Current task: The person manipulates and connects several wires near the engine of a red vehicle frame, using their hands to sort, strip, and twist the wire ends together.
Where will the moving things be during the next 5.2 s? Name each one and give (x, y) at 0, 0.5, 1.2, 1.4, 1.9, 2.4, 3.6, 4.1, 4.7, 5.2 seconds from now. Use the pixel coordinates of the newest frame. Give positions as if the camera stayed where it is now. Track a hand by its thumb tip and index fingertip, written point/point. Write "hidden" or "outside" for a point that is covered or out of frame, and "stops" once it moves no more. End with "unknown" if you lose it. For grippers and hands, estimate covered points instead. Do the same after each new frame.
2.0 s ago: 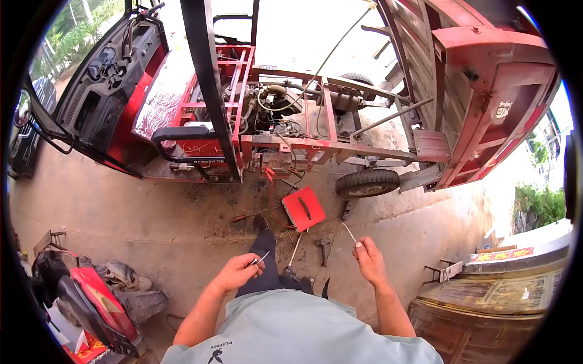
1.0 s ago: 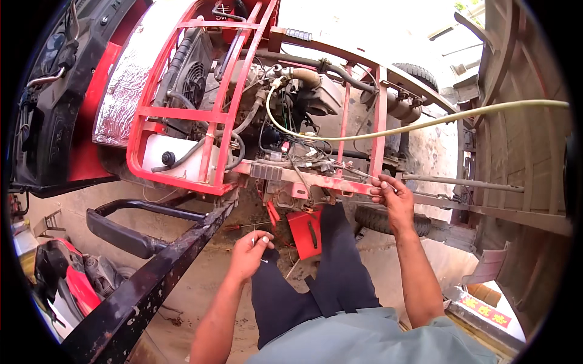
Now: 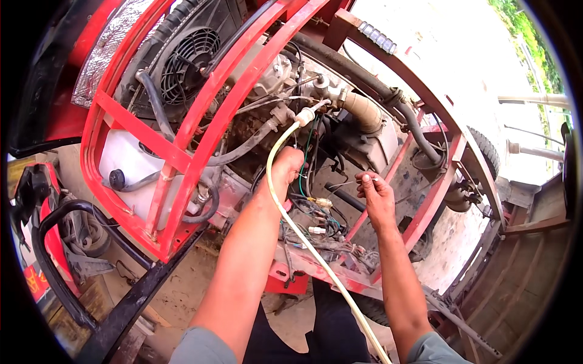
thin cable tie: (353, 182) (334, 164) (322, 157) (322, 156) (329, 158) (337, 161) (329, 155) (325, 154) hidden hidden
left hand: (299, 158)/(305, 160) (306, 161)/(310, 163) (314, 144)/(314, 144) (314, 144)/(315, 143) (325, 147)/(320, 153) (322, 148)/(321, 150) stops
right hand: (364, 175)/(356, 178) (333, 164)/(328, 164) (316, 156)/(315, 160) (311, 155)/(310, 164) (314, 157)/(311, 160) (338, 158)/(338, 153) (330, 153)/(324, 151) (328, 157)/(328, 151) (325, 163)/(326, 147) (324, 151)/(328, 146)

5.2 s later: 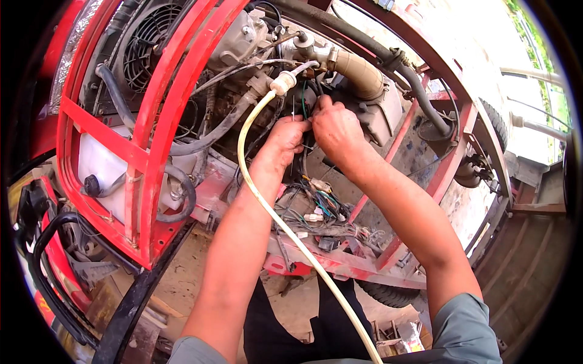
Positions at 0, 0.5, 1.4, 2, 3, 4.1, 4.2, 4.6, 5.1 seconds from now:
thin cable tie: hidden hidden (319, 117) (313, 125) (314, 113) (311, 120) (311, 119) (307, 117) (306, 128)
bunch of white cable ties: (293, 114) (294, 114) (284, 115) (283, 121) (290, 114) (291, 117) (294, 116) (299, 117) (288, 113)
left hand: (314, 121)/(313, 122) (316, 120)/(319, 121) (310, 120)/(309, 121) (300, 115)/(301, 122) (309, 111)/(310, 110) (300, 112)/(297, 114) (302, 111)/(299, 112) (304, 113)/(307, 104) (289, 113)/(290, 111)
right hand: (319, 122)/(324, 116) (328, 148)/(331, 137) (329, 116)/(331, 107) (320, 115)/(310, 115) (318, 116)/(320, 110) (316, 116)/(312, 121) (315, 116)/(312, 119) (313, 114)/(312, 109) (308, 128)/(301, 127)

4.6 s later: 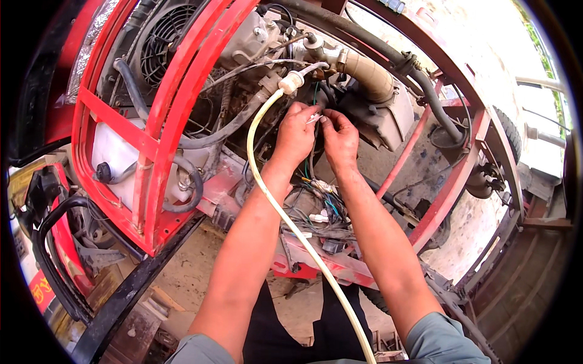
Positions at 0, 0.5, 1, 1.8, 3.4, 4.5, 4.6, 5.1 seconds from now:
thin cable tie: (320, 119) (318, 130) (317, 129) (319, 129) (321, 120) (341, 123) (349, 121) (340, 119)
bunch of white cable ties: (312, 119) (301, 115) (297, 120) (300, 125) (315, 126) (331, 125) (338, 122) (330, 121)
bundle of green and black wires: (312, 157) (311, 154) (314, 153) (311, 156) (312, 163) (317, 162) (318, 162) (323, 164)
left hand: (316, 116)/(319, 107) (302, 115)/(303, 113) (308, 122)/(313, 125) (311, 125)/(312, 122) (312, 124)/(317, 118) (326, 119)/(330, 116) (330, 118)/(334, 117) (324, 117)/(327, 111)
right hand: (326, 117)/(325, 112) (321, 131)/(314, 130) (319, 129)/(311, 131) (324, 128)/(322, 123) (326, 120)/(324, 115) (338, 116)/(336, 119) (342, 116)/(339, 118) (337, 115)/(336, 117)

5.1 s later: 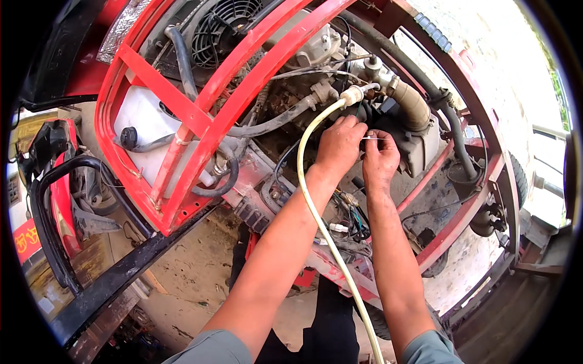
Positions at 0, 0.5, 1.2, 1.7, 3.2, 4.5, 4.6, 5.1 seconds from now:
thin cable tie: (372, 138) (366, 129) (372, 124) (368, 129) stops
bunch of white cable ties: (364, 138) (354, 129) (360, 129) (314, 233) (336, 152) (353, 151) (343, 146) (300, 156)
bundle of green and black wires: (351, 177) (343, 172) (350, 175) (342, 167) (344, 163) (352, 178) stops
left hand: (360, 133)/(364, 128) (353, 132)/(358, 125) (358, 134)/(357, 124) (307, 231)/(317, 210) (349, 166)/(345, 168) (361, 154)/(338, 164) (347, 150)/(333, 154) (308, 162)/(302, 175)
right hand: (371, 134)/(369, 135) (379, 125)/(374, 124) (384, 119)/(378, 119) (387, 182)/(382, 178) (380, 153)/(375, 149) (349, 192)/(343, 186) (349, 189)/(343, 184) (342, 192)/(338, 187)

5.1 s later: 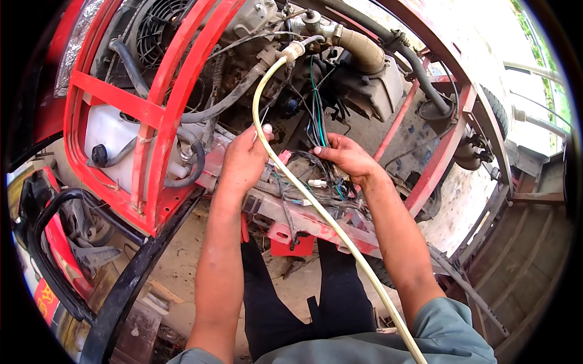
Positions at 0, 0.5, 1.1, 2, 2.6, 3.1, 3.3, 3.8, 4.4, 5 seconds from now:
bunch of white cable ties: (261, 125) (285, 142) (290, 142) (301, 136) (302, 155) (310, 148) (301, 142) (264, 174) (292, 161) (297, 160)
left hand: (271, 128)/(269, 143) (294, 162)/(283, 161) (292, 159)/(285, 140) (300, 148)/(294, 138) (295, 160)/(292, 154) (298, 153)/(295, 151) (296, 153)/(293, 148) (273, 167)/(289, 167) (288, 160)/(287, 157) (304, 156)/(302, 156)

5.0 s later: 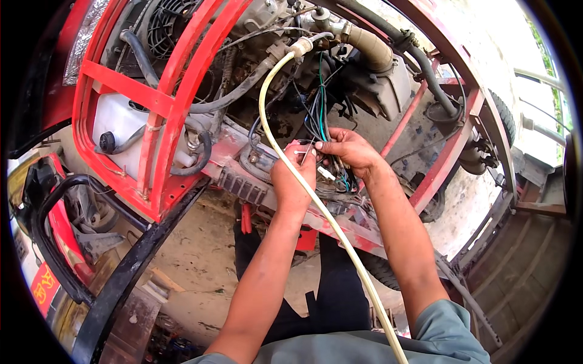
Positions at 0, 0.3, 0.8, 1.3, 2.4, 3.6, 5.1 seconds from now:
bunch of white cable ties: (303, 154) (305, 146) (307, 146) (314, 146) (314, 137) (318, 134) (327, 134)
left hand: (311, 150)/(309, 150) (314, 146)/(313, 148) (315, 146)/(313, 145) (318, 147)/(313, 143) (316, 138)/(314, 133) (316, 138)/(317, 133) (322, 139)/(319, 139)
right hand: (317, 145)/(314, 141) (324, 141)/(322, 142) (329, 142)/(326, 134) (334, 134)/(337, 118) (324, 135)/(324, 130) (326, 137)/(326, 132) (343, 125)/(344, 126)

